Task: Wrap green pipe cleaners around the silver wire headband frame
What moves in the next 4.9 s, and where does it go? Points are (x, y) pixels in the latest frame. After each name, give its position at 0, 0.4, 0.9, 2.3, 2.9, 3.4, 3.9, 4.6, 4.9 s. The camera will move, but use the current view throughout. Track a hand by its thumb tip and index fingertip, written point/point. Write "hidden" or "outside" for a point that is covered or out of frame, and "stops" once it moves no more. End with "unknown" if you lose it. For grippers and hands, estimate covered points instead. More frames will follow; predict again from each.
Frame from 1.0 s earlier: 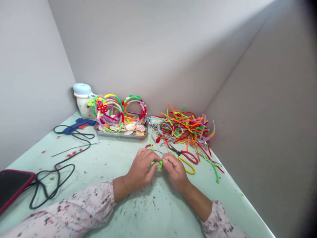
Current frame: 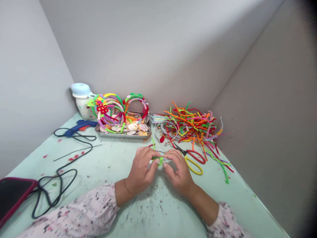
silver wire headband frame: (161, 153) (162, 152) (163, 149) (161, 144) (167, 157) (168, 163) (167, 164) (161, 163) (161, 164)
lime green pipe cleaner: (160, 161) (161, 161) (156, 152) (169, 162) (182, 195) (184, 198) (184, 201) (187, 193) (198, 191)
left hand: (158, 160)/(162, 159) (159, 160)/(163, 158) (153, 155)/(157, 152) (152, 155)/(156, 152) (157, 161)/(161, 158) (160, 164)/(165, 159) (160, 165)/(165, 163) stops
right hand: (165, 164)/(162, 160) (165, 161)/(163, 157) (168, 165)/(169, 160) (156, 172)/(155, 153) (169, 163)/(170, 161) (169, 163)/(168, 160) (168, 164)/(168, 163) (167, 168)/(169, 166) (167, 168)/(169, 166)

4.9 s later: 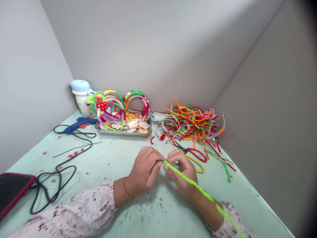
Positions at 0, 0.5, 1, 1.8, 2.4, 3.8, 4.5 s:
silver wire headband frame: (161, 161) (161, 161) (163, 152) (162, 151) (162, 152) (161, 150) (159, 148)
lime green pipe cleaner: (199, 188) (221, 169) (219, 172) (214, 165) (192, 137) (177, 132) (178, 129)
left hand: (161, 164)/(166, 163) (161, 164)/(166, 163) (161, 163)/(166, 161) (162, 164)/(163, 163) (163, 164)/(162, 165) (162, 165)/(161, 166) (159, 160)/(158, 162)
right hand: (167, 166)/(169, 164) (167, 165)/(170, 165) (169, 162)/(169, 162) (168, 158)/(167, 160) (168, 157)/(168, 163) (166, 157)/(167, 165) (167, 162)/(163, 159)

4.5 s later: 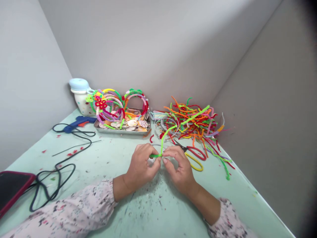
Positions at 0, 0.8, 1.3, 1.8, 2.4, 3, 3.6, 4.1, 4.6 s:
lime green pipe cleaner: (176, 126) (175, 126) (174, 126) (170, 136) (169, 141) (169, 143) stops

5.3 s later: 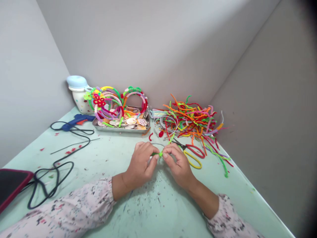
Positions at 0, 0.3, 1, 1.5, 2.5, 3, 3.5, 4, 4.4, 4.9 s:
silver wire headband frame: (158, 144) (158, 145) (159, 145) (159, 143) (161, 142) (162, 145) (162, 142) (164, 148) (161, 141) (158, 139)
lime green pipe cleaner: (170, 141) (169, 141) (168, 141) (168, 141) (168, 141) (167, 141) (162, 150) (164, 151) (162, 154) (167, 156)
left hand: (158, 155)/(159, 157) (158, 155)/(159, 157) (158, 156)/(159, 157) (157, 153)/(160, 153) (155, 148)/(157, 151) (155, 147)/(157, 150) (153, 146)/(155, 147) (157, 152)/(160, 152) (152, 146)/(153, 146) (150, 144)/(152, 144)
right hand: (165, 154)/(163, 157) (166, 154)/(162, 157) (166, 153)/(163, 158) (167, 153)/(164, 151) (172, 151)/(171, 148) (160, 157)/(157, 150) (158, 160)/(157, 151) (158, 160)/(156, 156) (160, 161)/(158, 149) (153, 171)/(146, 167)

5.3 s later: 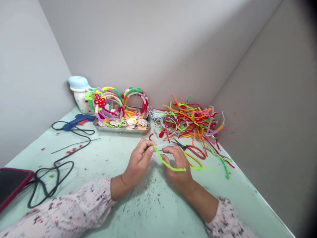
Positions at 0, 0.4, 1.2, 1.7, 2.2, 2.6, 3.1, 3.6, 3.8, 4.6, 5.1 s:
lime green pipe cleaner: (181, 170) (182, 190) (184, 192) (188, 193) (194, 186) (195, 186) (198, 170) (194, 148) (188, 142) (181, 135) (178, 133)
left hand: (153, 148)/(157, 148) (158, 153)/(163, 153) (158, 154)/(162, 156) (158, 154)/(161, 157) (159, 156)/(161, 158) stops
right hand: (165, 156)/(162, 151) (167, 157)/(165, 157) (166, 158)/(162, 155) (166, 157)/(163, 156) (166, 158)/(164, 157) (165, 158)/(164, 157) (164, 158)/(164, 156) (164, 159)/(165, 159) stops

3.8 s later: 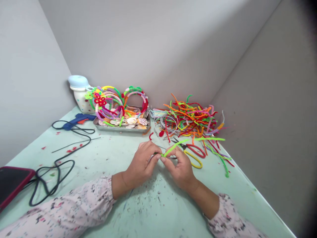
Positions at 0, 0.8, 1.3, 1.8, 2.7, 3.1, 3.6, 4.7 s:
silver wire headband frame: (162, 147) (162, 147) (161, 146) (160, 145) (159, 143) stops
lime green pipe cleaner: (188, 140) (181, 133) (179, 132) (175, 131) (174, 130) (173, 129) (172, 130) (170, 131)

